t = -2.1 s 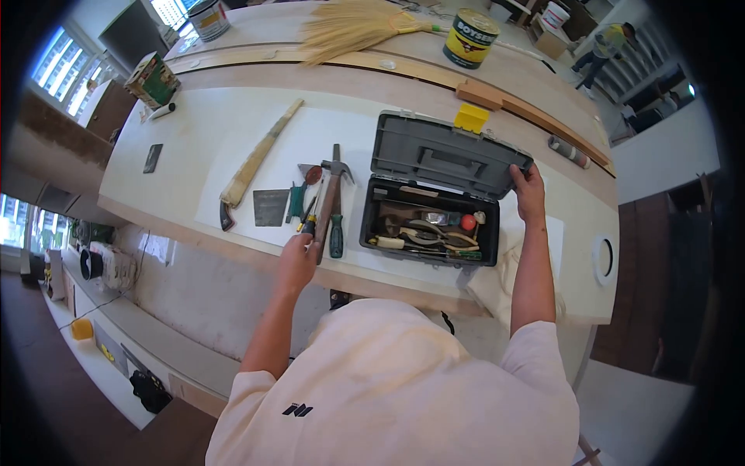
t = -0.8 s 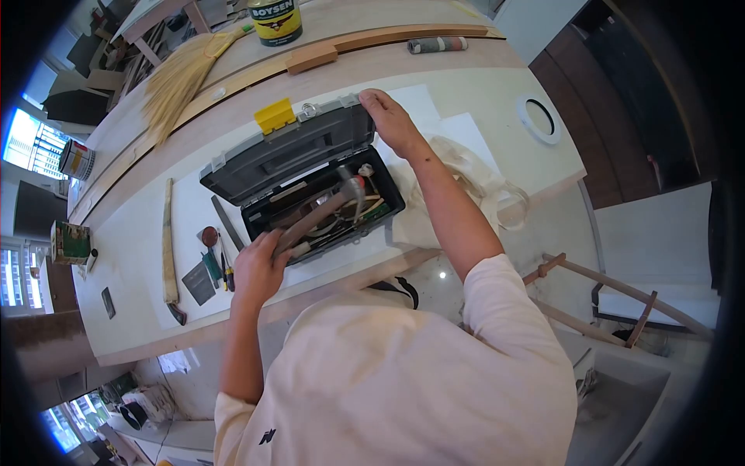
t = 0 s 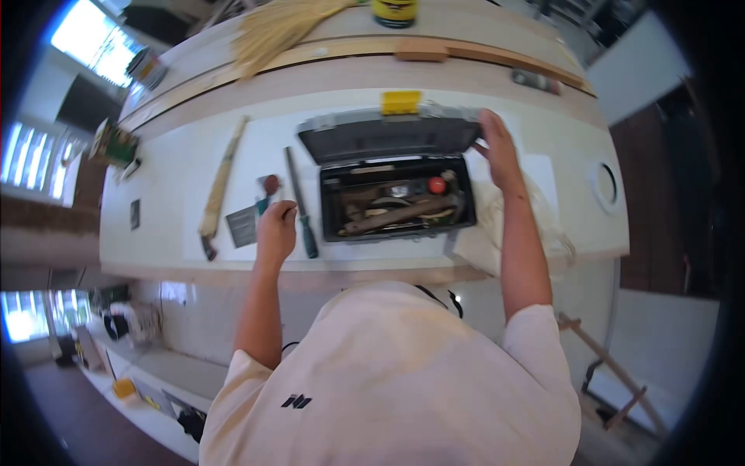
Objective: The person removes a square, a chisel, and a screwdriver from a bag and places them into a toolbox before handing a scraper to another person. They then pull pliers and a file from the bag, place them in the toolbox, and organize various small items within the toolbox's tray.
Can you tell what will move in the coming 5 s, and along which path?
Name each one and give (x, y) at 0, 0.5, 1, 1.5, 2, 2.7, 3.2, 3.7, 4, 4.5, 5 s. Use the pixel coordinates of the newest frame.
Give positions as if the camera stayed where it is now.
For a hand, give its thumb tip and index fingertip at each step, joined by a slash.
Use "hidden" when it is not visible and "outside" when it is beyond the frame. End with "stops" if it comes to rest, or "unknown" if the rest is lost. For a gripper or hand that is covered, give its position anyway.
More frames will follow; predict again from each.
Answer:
long file with green handle: (300, 203) (298, 200) (285, 207) (279, 239) (403, 196) (384, 201) (402, 193) (407, 195) stops
left hand: (292, 210)/(293, 207) (317, 228)/(298, 227) (284, 259)/(277, 253) (268, 288)/(262, 280) (366, 225)/(365, 210) (319, 222)/(320, 215) (356, 226)/(355, 208) (360, 227)/(359, 207) (363, 225)/(361, 206) (362, 224)/(360, 210) (356, 227)/(358, 209)

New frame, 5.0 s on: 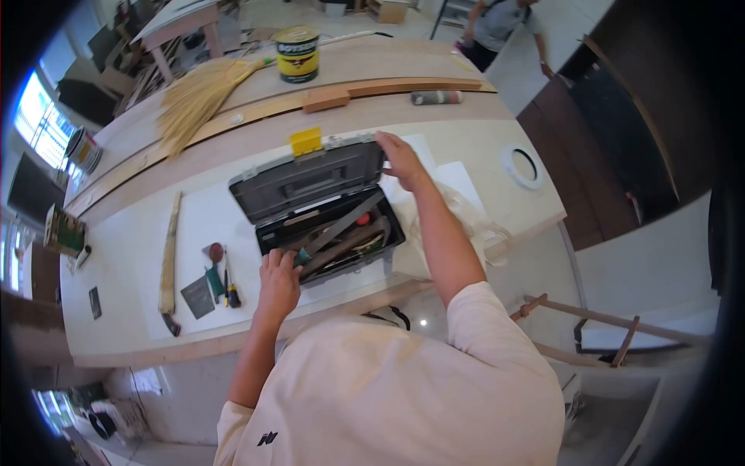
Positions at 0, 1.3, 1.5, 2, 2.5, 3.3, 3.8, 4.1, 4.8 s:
long file with green handle: (338, 227) (247, 256) stops
green-handled scraper with reddish disc: (214, 268) (212, 259) (207, 262) (259, 251) (299, 237) stops
black and yellow screwdriver: (231, 285) (231, 285) (231, 285) (231, 285) (231, 285) (227, 274) (226, 274) (226, 271) (312, 234)
left hand: (298, 269)/(296, 253) (210, 260)/(207, 259) (200, 259)/(198, 261) (253, 248)/(255, 244) (295, 236)/(288, 232) (239, 286)/(233, 283) (233, 287)/(226, 287) (230, 289)/(227, 282) (300, 243)/(298, 232)

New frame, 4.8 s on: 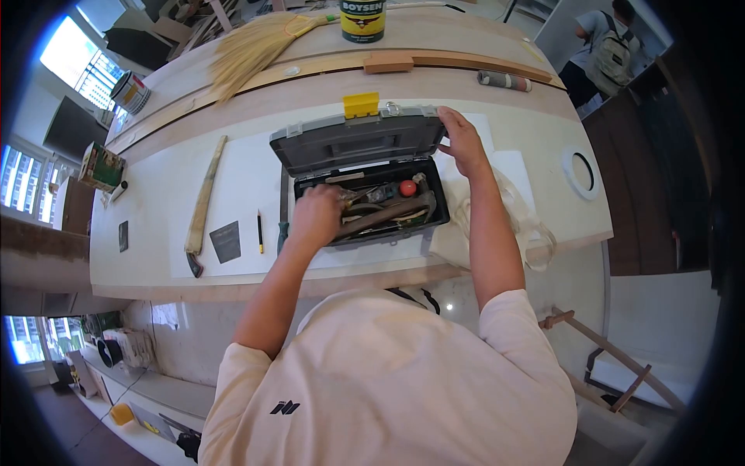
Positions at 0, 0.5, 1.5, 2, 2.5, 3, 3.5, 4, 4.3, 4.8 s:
gray toolbox with yellow latch: (364, 177) (363, 180) (362, 177) (365, 182) (375, 203) stops
black and yellow pencil: (260, 232) (260, 232) (260, 232) (256, 221) (279, 224) (293, 243) (296, 247) (285, 243) (335, 231) (362, 227)
left hand: (338, 204)/(338, 192) (332, 221)/(325, 207) (293, 216)/(294, 213) (263, 232)/(260, 230) (296, 226)/(297, 234) (308, 240)/(303, 248) (312, 239)/(313, 248) (304, 235)/(306, 242) (325, 251)/(328, 231) (313, 227)/(317, 216)
right hand: (442, 110)/(435, 109) (441, 109)/(435, 110) (441, 108)/(437, 108) (448, 120)/(441, 116) (451, 204)/(458, 186) (443, 216)/(450, 209) (443, 213)/(442, 222) (441, 211)/(451, 215) (442, 160)/(449, 165) (441, 159)/(448, 165)

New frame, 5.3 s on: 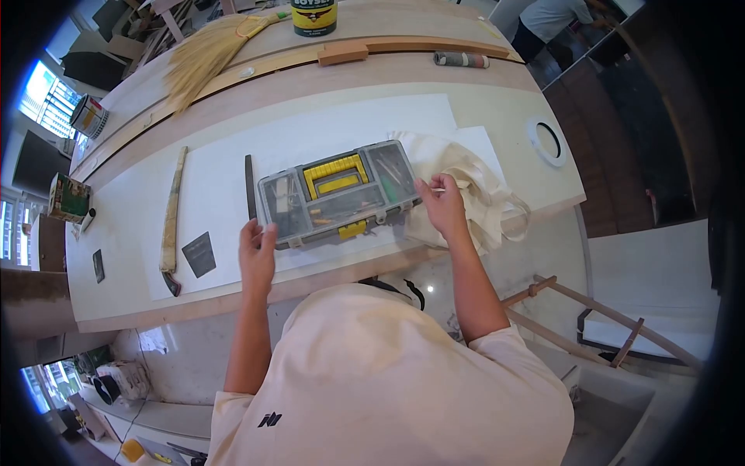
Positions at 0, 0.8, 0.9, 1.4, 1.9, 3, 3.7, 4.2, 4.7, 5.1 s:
black and yellow pencil: (333, 219) (333, 219) (333, 219) (333, 219) (333, 219) (354, 189) (429, 149) (364, 193) (347, 196) (352, 198)
left hand: (271, 229)/(257, 223) (291, 242)/(268, 230) (294, 246)/(267, 231) (297, 249)/(294, 222) (280, 219)/(273, 191) (272, 186)/(262, 160) (259, 137)/(242, 122) (264, 164)/(256, 160) (319, 210)/(319, 205) (332, 218)/(330, 217)
right hand: (416, 185)/(429, 183) (410, 200)/(419, 194) (409, 200)/(418, 193) (408, 200)/(420, 192) (434, 173)/(434, 167) (366, 208)/(362, 203) (422, 151)/(423, 153) (375, 195)/(377, 185) (372, 191)/(376, 187) (380, 195)/(385, 190)

